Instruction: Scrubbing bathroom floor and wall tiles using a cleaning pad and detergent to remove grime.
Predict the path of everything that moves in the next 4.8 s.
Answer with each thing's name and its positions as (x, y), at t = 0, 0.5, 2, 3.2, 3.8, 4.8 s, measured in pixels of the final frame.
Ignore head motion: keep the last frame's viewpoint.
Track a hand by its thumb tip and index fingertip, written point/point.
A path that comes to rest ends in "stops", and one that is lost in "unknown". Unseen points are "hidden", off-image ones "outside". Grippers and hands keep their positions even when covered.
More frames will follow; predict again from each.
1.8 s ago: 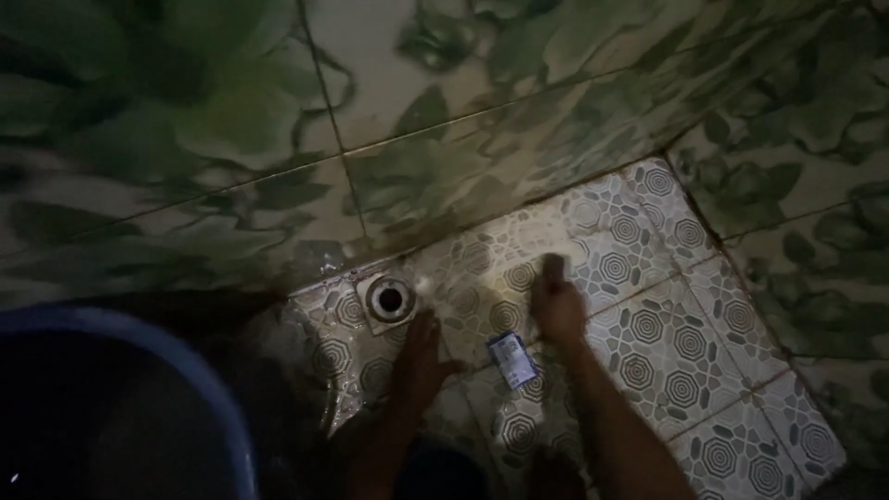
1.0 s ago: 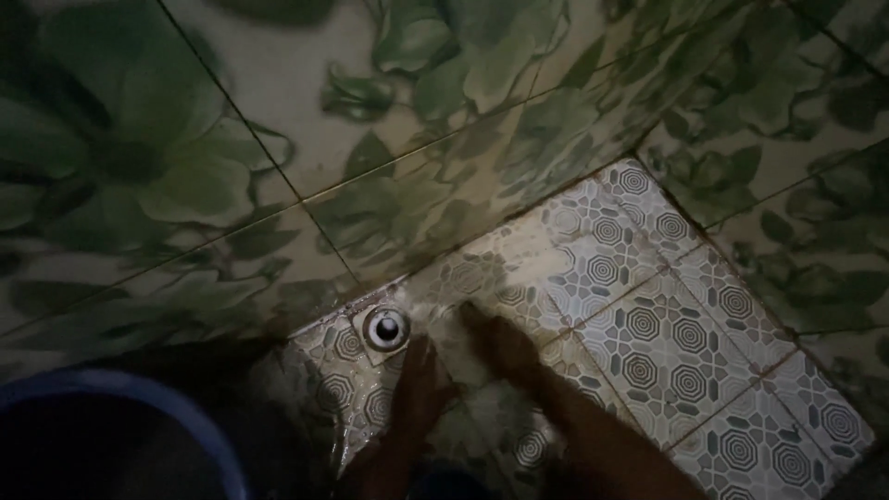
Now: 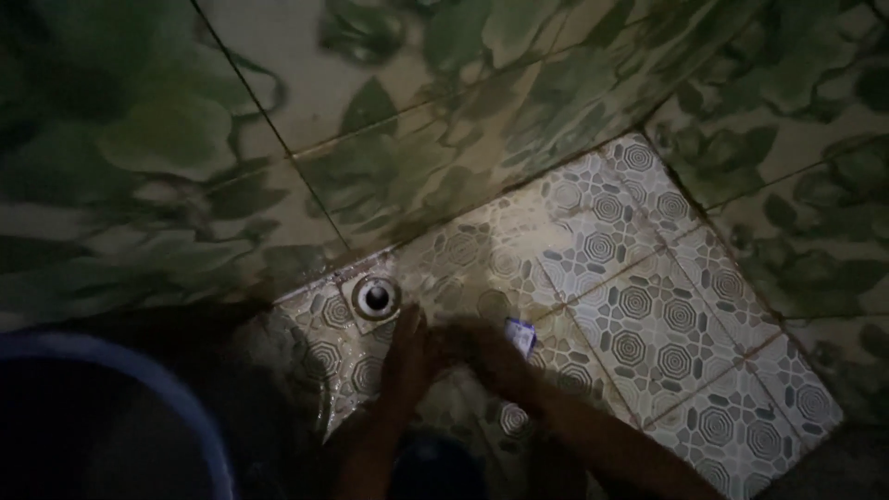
dark scrubbing pad: (451, 337) (486, 294) (490, 243) (469, 272) (460, 303) (531, 264)
left hand: (454, 362)/(423, 310) (452, 362)/(424, 310) (447, 370)/(394, 322) (455, 346)/(438, 298) (470, 227)/(470, 210) (468, 295)/(481, 260)
right hand: (476, 318)/(461, 311) (494, 291)/(487, 286) (482, 267)/(478, 239) (476, 290)/(471, 259) (462, 318)/(461, 291) (510, 278)/(535, 251)

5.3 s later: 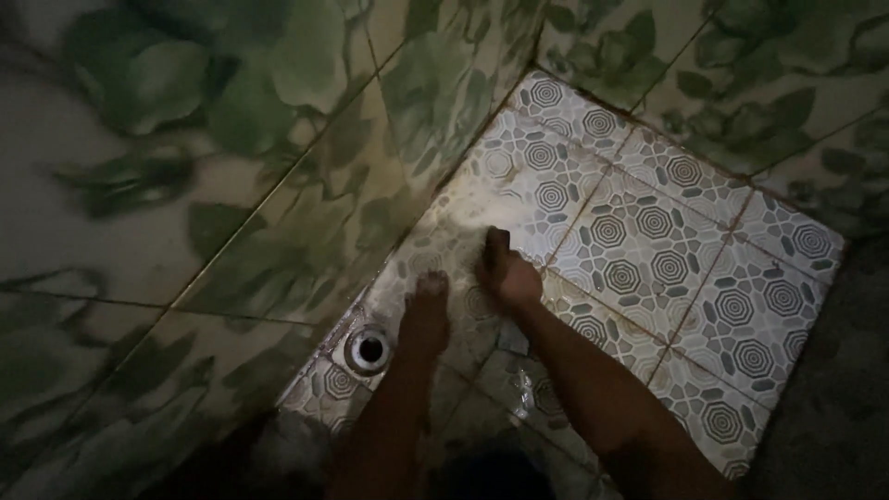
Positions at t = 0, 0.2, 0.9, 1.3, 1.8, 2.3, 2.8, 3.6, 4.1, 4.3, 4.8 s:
dark scrubbing pad: (496, 247) (482, 296) (479, 326) (527, 268) (525, 279) (500, 320) (484, 353) (508, 305) (481, 355) (501, 288) (471, 347)
left hand: (438, 309)/(443, 274) (447, 314)/(444, 277) (446, 307)/(443, 274) (447, 309)/(444, 274) (443, 310)/(442, 274) (446, 314)/(445, 280) (444, 324)/(451, 292) stops
right hand: (478, 264)/(496, 231) (470, 316)/(479, 284) (470, 342)/(479, 297) (502, 284)/(526, 249) (497, 299)/(518, 262) (483, 339)/(500, 298) (472, 366)/(486, 319) (493, 323)/(501, 290) (477, 366)/(475, 328) (485, 308)/(494, 270) (469, 365)/(461, 328)

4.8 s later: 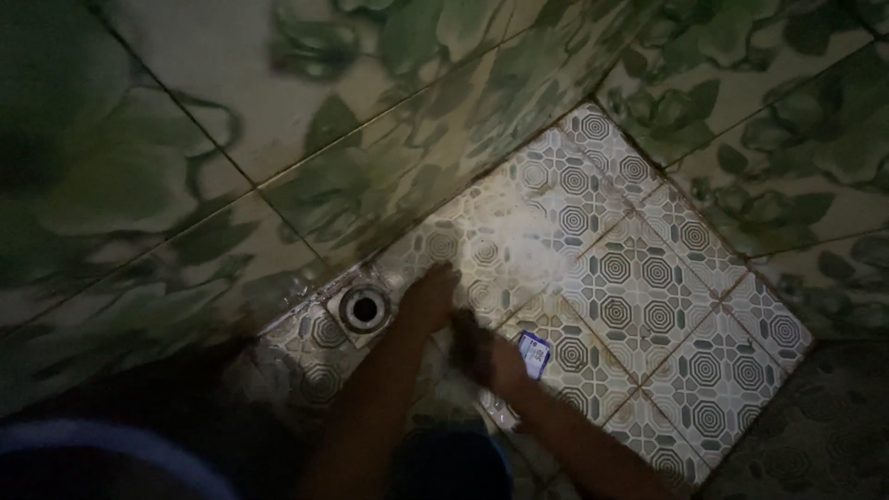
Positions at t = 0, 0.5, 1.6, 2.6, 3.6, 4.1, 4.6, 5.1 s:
dark scrubbing pad: (465, 332) (447, 336) (468, 288) (494, 267) (447, 357) (404, 294) (460, 291) (463, 357)
left hand: (447, 302)/(457, 274) (442, 288)/(446, 269) (426, 281)/(435, 263) (421, 287)/(436, 261) (406, 280)/(418, 261) (387, 278)/(390, 257) (409, 278)/(420, 264) (408, 283)/(420, 264)
right hand: (459, 348)/(461, 312) (440, 343)/(451, 319) (455, 299)/(465, 264) (479, 285)/(489, 264) (448, 374)/(436, 341) (403, 317)/(398, 289) (455, 311)/(455, 285) (458, 378)/(456, 341)

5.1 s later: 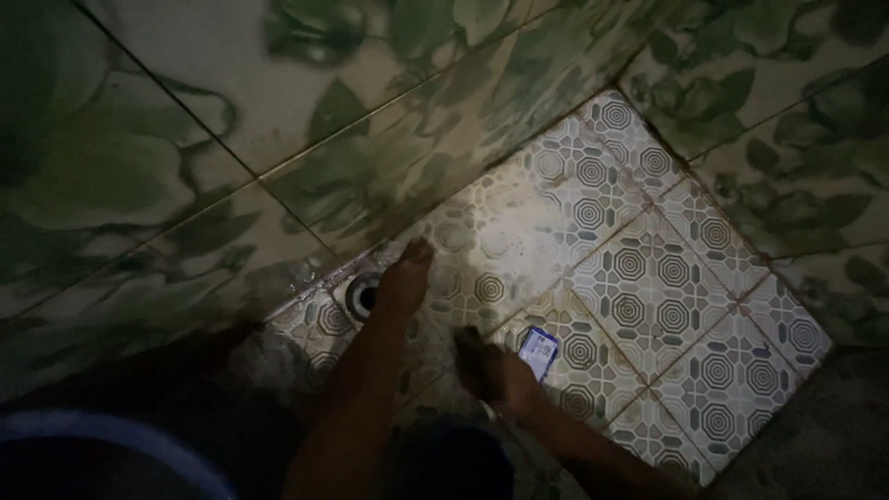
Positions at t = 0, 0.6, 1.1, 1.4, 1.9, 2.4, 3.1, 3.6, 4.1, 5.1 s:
dark scrubbing pad: (471, 351) (461, 350) (496, 328) (556, 291) (486, 320) (441, 334) (436, 285) (432, 271) (469, 226) (408, 264)
left hand: (417, 273)/(429, 254) (426, 265)/(432, 250) (464, 300)/(483, 279) (459, 304)/(484, 280) (442, 294)/(460, 262) (435, 275)/(446, 253) (414, 258)/(415, 238) (415, 256)/(410, 236) (401, 252)/(396, 240) (394, 249)/(388, 256)
right hand: (465, 372)/(464, 335) (456, 358)/(458, 330) (490, 330)/(497, 300) (529, 305)/(548, 304) (485, 330)/(490, 322) (451, 330)/(459, 329) (457, 285)/(454, 262) (432, 283)/(435, 259) (462, 239)/(460, 212) (411, 276)/(401, 243)

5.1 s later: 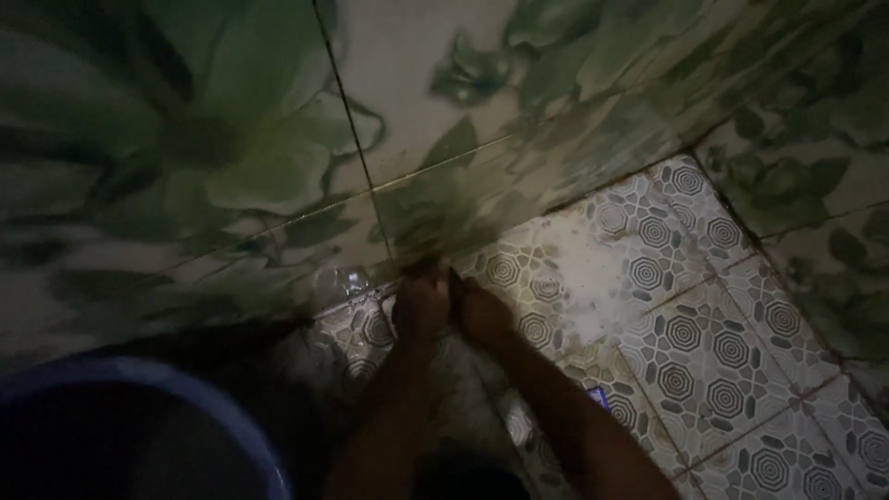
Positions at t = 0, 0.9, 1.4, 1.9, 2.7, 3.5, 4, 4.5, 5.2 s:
dark scrubbing pad: (456, 287) (530, 285) (443, 298) (434, 299) hidden (410, 365) (455, 337) (447, 310) (447, 342)
left hand: (445, 271)/(436, 276) (452, 264)/(448, 256) (437, 273)/(432, 270) (418, 280)/(419, 276) (419, 278)/(419, 274) (425, 271)/(425, 264) (424, 267)/(423, 251) (428, 275)/(427, 265) (445, 279)/(440, 258)
right hand: (456, 299)/(452, 266) (509, 305)/(511, 271) (431, 305)/(432, 291) (428, 314)/(428, 293) (370, 340)/(371, 322) (411, 379)/(400, 347) (448, 361)/(434, 333) (448, 330)/(445, 304) (440, 360)/(439, 332)

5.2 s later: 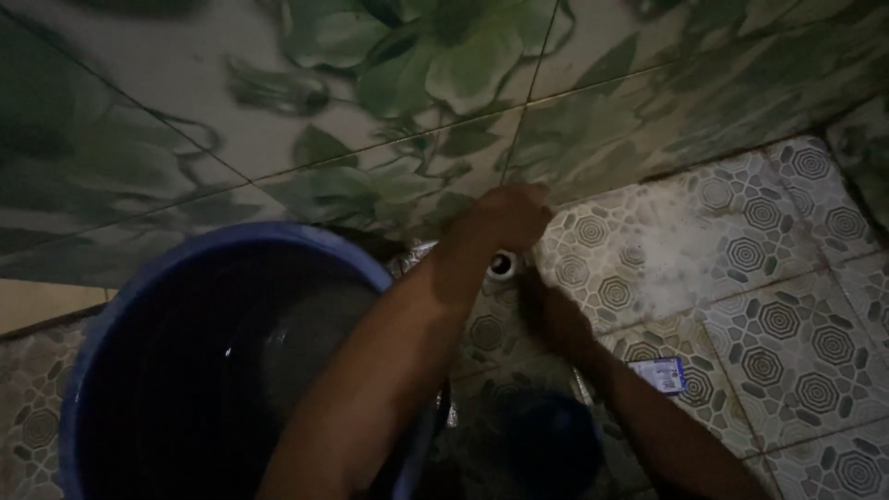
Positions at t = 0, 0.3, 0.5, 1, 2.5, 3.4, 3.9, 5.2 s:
dark scrubbing pad: (531, 287) (536, 263) hidden hidden (521, 299) (525, 298) (569, 297) (524, 306)
left hand: (547, 217)/(541, 200) (548, 213)/(542, 197) (550, 212)/(544, 196) (559, 216)/(553, 199) (555, 216)/(549, 208) (551, 218)/(546, 215) stops
right hand: (522, 302)/(524, 278) (523, 270)/(539, 261) (480, 263)/(494, 251) (485, 265)/(491, 244) (522, 315)/(517, 286) (522, 308)/(518, 280) (552, 313)/(553, 277) (526, 318)/(518, 292)

